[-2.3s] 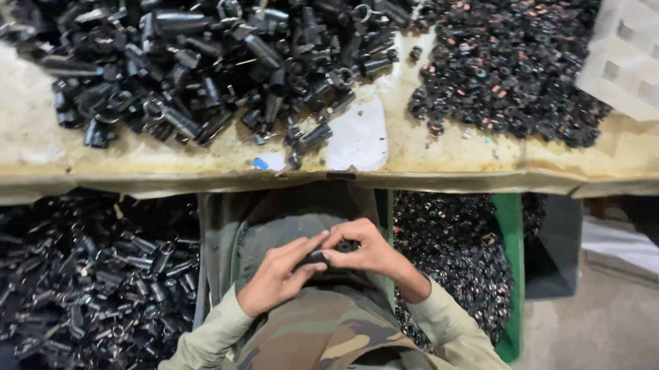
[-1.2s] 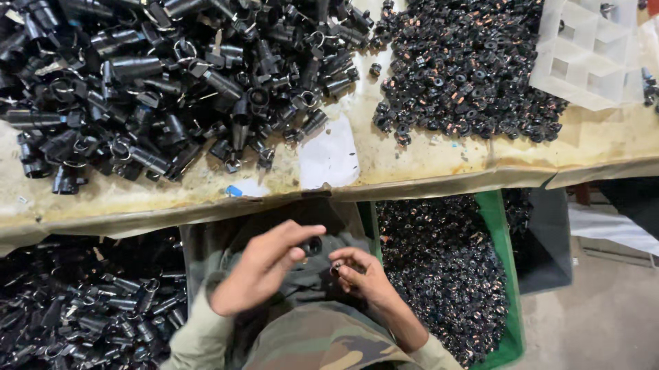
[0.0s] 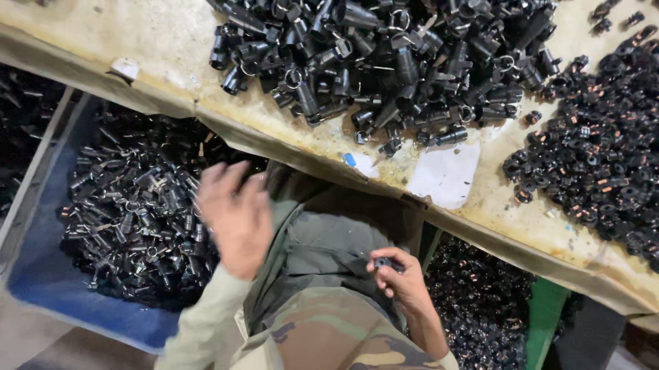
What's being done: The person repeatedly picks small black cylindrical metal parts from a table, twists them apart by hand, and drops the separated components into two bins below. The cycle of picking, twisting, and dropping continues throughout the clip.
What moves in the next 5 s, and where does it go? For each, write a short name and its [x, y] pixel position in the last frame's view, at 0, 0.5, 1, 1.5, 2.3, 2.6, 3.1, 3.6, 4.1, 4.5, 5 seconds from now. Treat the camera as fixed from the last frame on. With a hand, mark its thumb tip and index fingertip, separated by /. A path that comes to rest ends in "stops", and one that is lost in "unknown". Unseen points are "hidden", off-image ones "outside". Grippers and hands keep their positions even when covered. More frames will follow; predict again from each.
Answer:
black lock barrel: hidden [311, 87] [368, 249] [354, 261] hidden hidden hidden hidden hidden hidden hidden
black lock barrel: hidden hidden [288, 94] [288, 94] [288, 101] [315, 109] [200, 39] [279, 39] [264, 21] [363, 249] [357, 264]
handful of small black inserts: [385, 264] [395, 274] [402, 251] [387, 264] [395, 261] [378, 268] [597, 217] [376, 254] [368, 247] [385, 245] [386, 270]
left hand: [259, 197]/[258, 175] [319, 103]/[312, 88] [370, 260]/[386, 223] [356, 271]/[366, 235] [293, 113]/[280, 93] [339, 125]/[318, 103] [224, 18]/outside [297, 9]/outside outside [369, 267]/[389, 228] [354, 281]/[375, 245]
right hand: [382, 270]/[377, 257] [408, 272]/[387, 264] [384, 251]/[393, 243] [363, 258]/[363, 252] [392, 261]/[386, 252] [379, 269]/[372, 267] [573, 198]/[587, 189] [375, 261]/[375, 243] [370, 249]/[362, 239] [382, 248]/[388, 243] [369, 268]/[369, 263]

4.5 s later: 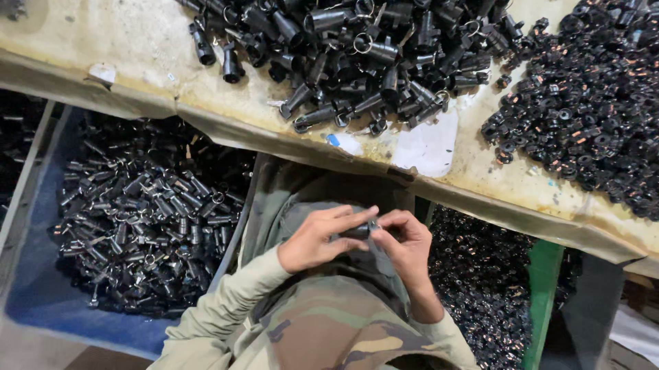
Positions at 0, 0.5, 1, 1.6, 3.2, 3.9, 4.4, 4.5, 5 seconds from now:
black lock barrel: [355, 230] [352, 246] hidden hidden hidden hidden hidden hidden hidden
black lock barrel: [295, 100] [295, 100] [295, 100] [319, 192] hidden hidden hidden hidden hidden
handful of small black inserts: [377, 225] [381, 249] [374, 255] [379, 257] hidden hidden hidden hidden hidden
handful of small black inserts: hidden hidden hidden hidden hidden hidden hidden [478, 249] [473, 262]
left hand: [362, 245]/[376, 204] [351, 262]/[366, 224] [229, 192]/[216, 181] [328, 203]/[321, 173] unknown
right hand: [375, 229]/[380, 223] [364, 250]/[364, 245] [380, 240]/[366, 243] [392, 259]/[375, 249] [429, 204]/[439, 194] [451, 203]/[444, 197] [482, 232]/[485, 223] [496, 240]/[497, 227] [491, 250]/[485, 242]

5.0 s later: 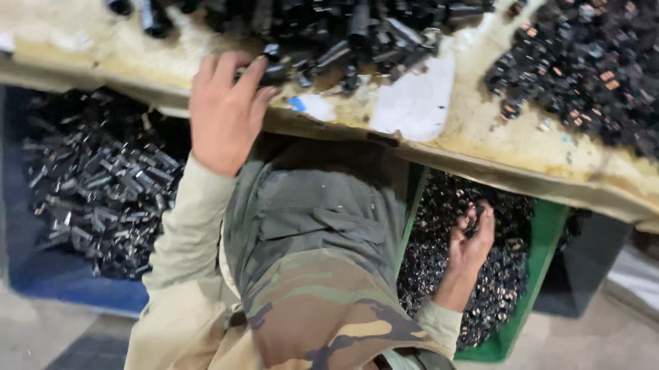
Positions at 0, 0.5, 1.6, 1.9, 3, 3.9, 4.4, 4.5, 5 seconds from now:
black lock barrel: [263, 74] [325, 162] [325, 212] [329, 216] hidden hidden hidden hidden hidden
black lock barrel: hidden hidden hidden hidden [286, 125] [336, 202] hidden hidden hidden
black lock barrel: hidden [276, 47] [276, 47] [276, 47] [276, 47] [276, 47] [276, 47] [280, 49] [251, 49]
handful of small black inserts: [473, 219] [379, 216] [362, 213] [364, 213] [364, 219] [374, 205] [366, 223] [365, 214] [374, 227]
left hand: [274, 91]/[263, 64] [330, 181]/[311, 151] [328, 226]/[330, 184] [327, 224]/[333, 190] [283, 126]/[284, 92] [333, 211]/[336, 174] [290, 78]/[268, 60] [293, 51]/[271, 38] [274, 58]/[246, 37]
right hand: [493, 207]/[487, 197] [401, 208]/[379, 204] [345, 209]/[343, 201] [343, 213]/[343, 207] [362, 217]/[357, 211] [359, 197]/[356, 189] [378, 207]/[353, 206] [372, 208]/[358, 200] [366, 230]/[365, 218]

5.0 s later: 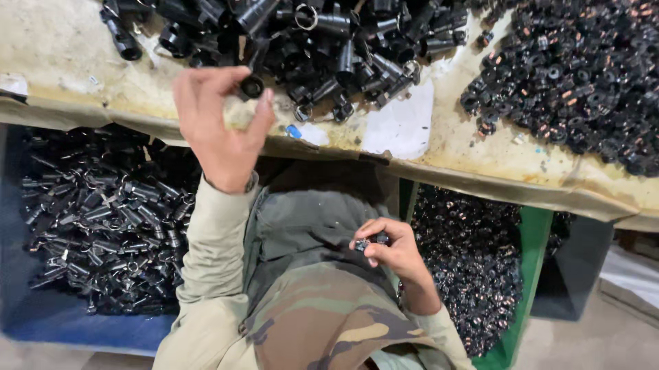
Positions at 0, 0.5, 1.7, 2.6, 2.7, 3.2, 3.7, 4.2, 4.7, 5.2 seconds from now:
black lock barrel: [251, 86] [342, 220] hidden hidden hidden hidden hidden hidden hidden hidden
black lock barrel: hidden [250, 72] hidden [246, 93] [246, 102] [230, 104] [300, 149] [345, 211] [333, 232] hidden
handful of small black inserts: [370, 242] [375, 222] [359, 221] [363, 241] [368, 239] [367, 235] [365, 246] [375, 210] [367, 226] [362, 227]
left hand: [271, 92]/[246, 77] [341, 235]/[352, 196] [263, 90]/[243, 65] [258, 114]/[249, 74] [248, 120]/[243, 88] [230, 131]/[219, 84] [306, 167]/[301, 138] [347, 227]/[354, 189] [330, 241]/[338, 205] [188, 134]/[167, 131]
right hand: [363, 244]/[361, 234] [357, 222]/[365, 216] [370, 225]/[358, 212] [356, 248]/[361, 239] [358, 243]/[363, 238] [358, 239]/[363, 235] [357, 252]/[363, 245] [360, 210]/[369, 205] [344, 226]/[344, 221] [370, 208]/[348, 215]

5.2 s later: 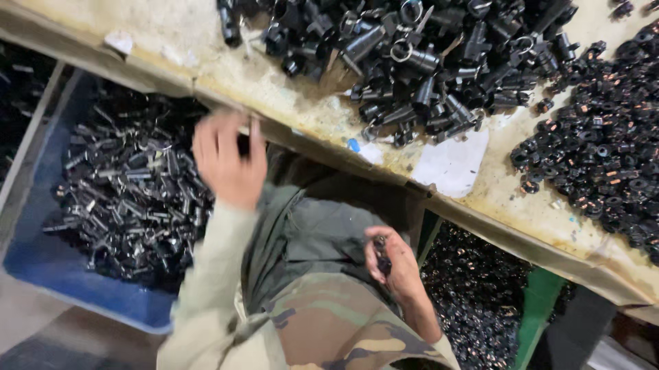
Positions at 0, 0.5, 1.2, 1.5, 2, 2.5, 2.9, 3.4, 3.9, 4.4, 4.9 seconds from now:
black lock barrel: [231, 26] [252, 79] [307, 3] [354, 46] [368, 240] [366, 240] [369, 256] [362, 265] hidden hidden hidden
handful of small black inserts: [381, 253] [374, 259] [414, 242] [373, 243] [386, 241] hidden hidden hidden hidden hidden hidden
left hand: [254, 125]/[238, 118] [272, 96]/[253, 81] outside [373, 56]/[361, 28] [370, 265]/[396, 233] [357, 253]/[378, 221] [357, 265]/[390, 237] [355, 273]/[382, 247] [191, 192]/[175, 182] [200, 191]/[173, 180] [346, 160]/[352, 143]
right hand: [394, 236]/[370, 238] [380, 257]/[372, 254] [429, 241]/[425, 239] [380, 237]/[364, 234] [382, 250]/[389, 234] [374, 251]/[379, 244] [377, 261]/[382, 255] [369, 270]/[368, 265] [462, 233]/[504, 242] [443, 240]/[473, 237] [502, 272]/[495, 266]

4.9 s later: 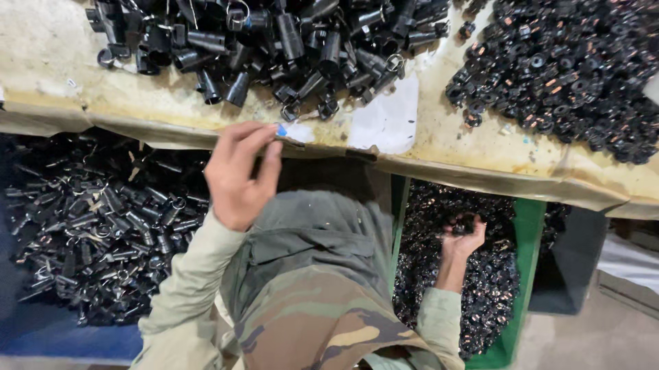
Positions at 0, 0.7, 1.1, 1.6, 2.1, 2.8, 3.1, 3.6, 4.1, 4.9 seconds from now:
black lock barrel: hidden [318, 214] [317, 224] [328, 227] [329, 230] hidden hidden hidden hidden hidden
black lock barrel: [209, 87] [209, 87] [209, 87] [209, 87] [209, 87] [209, 87] [189, 86] [327, 221] [324, 225] hidden
handful of small black inserts: [462, 224] [386, 231] [368, 232] [365, 238] [362, 235] [358, 235] [367, 236] [373, 224] [359, 227] [363, 237]
left hand: [273, 145]/[270, 126] [338, 211]/[314, 187] [320, 235]/[329, 208] [334, 245]/[341, 212] [329, 243]/[333, 201] [209, 134]/[188, 129] [209, 92]/[179, 72] [332, 243]/[334, 202] [323, 242]/[325, 201] [250, 117]/[264, 90]
right hand: [483, 209]/[476, 205] [397, 220]/[383, 209] [382, 212]/[360, 207] [369, 228]/[361, 221] [347, 230]/[350, 221] [366, 228]/[349, 222] [371, 220]/[357, 218] [356, 232]/[361, 225] [341, 228]/[343, 223] [360, 229]/[343, 215]

